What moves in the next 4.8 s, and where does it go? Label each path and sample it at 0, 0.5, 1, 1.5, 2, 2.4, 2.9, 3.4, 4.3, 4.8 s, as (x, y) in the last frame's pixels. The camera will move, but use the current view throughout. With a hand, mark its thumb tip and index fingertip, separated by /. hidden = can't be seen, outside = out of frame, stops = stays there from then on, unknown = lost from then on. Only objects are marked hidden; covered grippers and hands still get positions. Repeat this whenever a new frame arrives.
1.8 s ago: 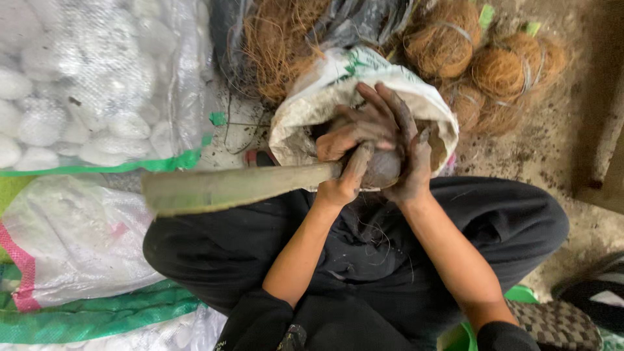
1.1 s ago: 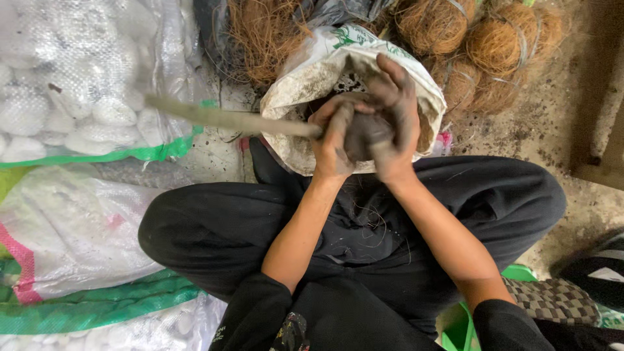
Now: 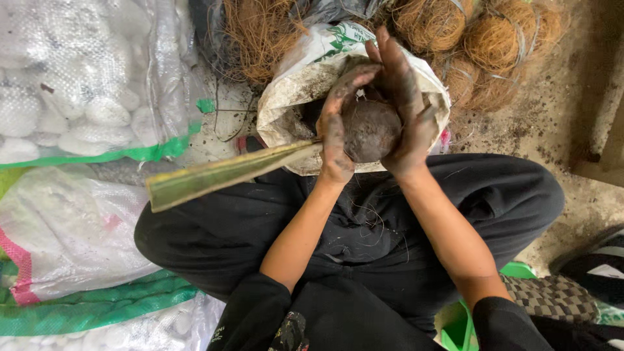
soil ball with a long snake plant leaf: (369, 131) (366, 139) (359, 135) (367, 141) (372, 131) (363, 138) (369, 130) (362, 136) (358, 142) (359, 144)
left hand: (331, 121)/(363, 84) (349, 111)/(326, 66) (323, 112)/(355, 105) (339, 117)/(334, 77) (351, 116)/(356, 91) (342, 104)/(332, 68) (349, 114)/(359, 95) (325, 106)/(347, 84) (330, 111)/(360, 105) (332, 118)/(320, 76)
right hand: (440, 118)/(393, 51) (367, 132)/(352, 105) (367, 148)/(367, 84) (375, 127)/(362, 118) (441, 122)/(385, 58) (375, 129)/(363, 113) (405, 100)/(369, 67) (356, 145)/(352, 113) (362, 152)/(353, 115) (364, 136)/(349, 118)

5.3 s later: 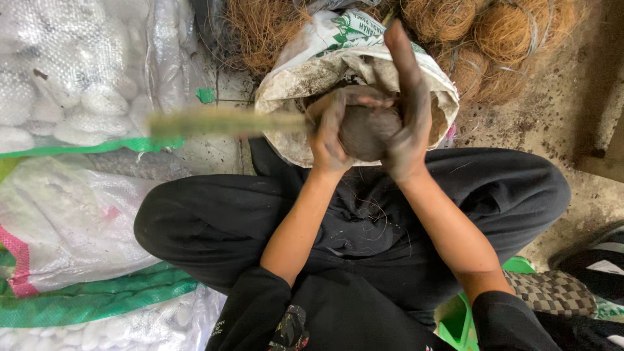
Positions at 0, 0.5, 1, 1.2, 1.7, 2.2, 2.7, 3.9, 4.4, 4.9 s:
left hand: (335, 97)/(361, 99) (333, 94)/(359, 73) (343, 118)/(336, 68) (348, 108)/(347, 60) (351, 111)/(349, 79) (334, 96)/(360, 83) (335, 119)/(311, 64) (333, 105)/(361, 94) (349, 104)/(337, 55) (341, 105)/(349, 62)
right hand: (393, 127)/(384, 71) (351, 143)/(353, 111) (368, 116)/(360, 91) (376, 134)/(367, 111) (428, 123)/(390, 44) (347, 166)/(356, 113) (367, 153)/(351, 107) (363, 169)/(363, 101) (374, 137)/(362, 107) (404, 138)/(380, 74)

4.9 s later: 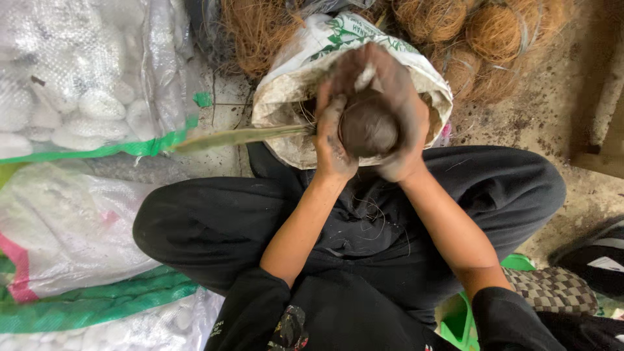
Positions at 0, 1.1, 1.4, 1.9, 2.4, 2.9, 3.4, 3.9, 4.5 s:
soil ball with a long snake plant leaf: (367, 125) (367, 131) (359, 128) (361, 139) (342, 127) (319, 131) (311, 148) (312, 138) (352, 118)
left hand: (337, 106)/(343, 64) (354, 106)/(335, 65) (335, 100)/(355, 85) (344, 114)/(334, 72) (350, 109)/(347, 92) (323, 101)/(318, 73) (322, 124)/(331, 118) (321, 109)/(325, 88) (323, 84)/(345, 78)
right hand: (398, 137)/(373, 74) (384, 99)/(364, 102) (365, 128)/(361, 101) (380, 118)/(361, 111) (392, 103)/(385, 94) (364, 101)/(364, 76) (341, 121)/(343, 77) (365, 97)/(368, 85) (414, 113)/(416, 77)

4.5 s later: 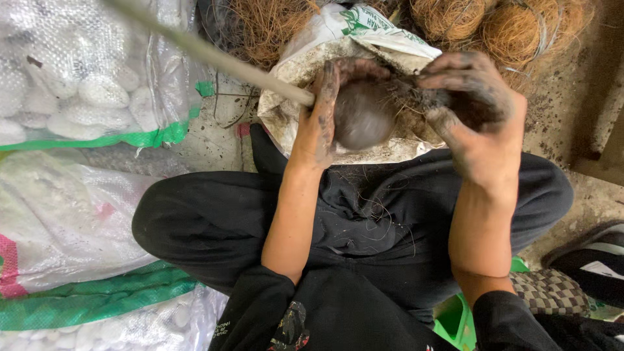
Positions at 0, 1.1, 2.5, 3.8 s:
soil ball with a long snake plant leaf: (359, 115) (362, 113) (363, 117) (363, 103)
handful of dark fibrous soil: (450, 105) (388, 109) hidden hidden
left hand: (331, 79)/(352, 73) (367, 117)/(368, 80) (355, 103)/(350, 54) (358, 113)/(355, 64)
right hand: (427, 113)/(431, 77) (379, 151)/(376, 57) (376, 113)/(371, 74) (385, 111)/(375, 67)

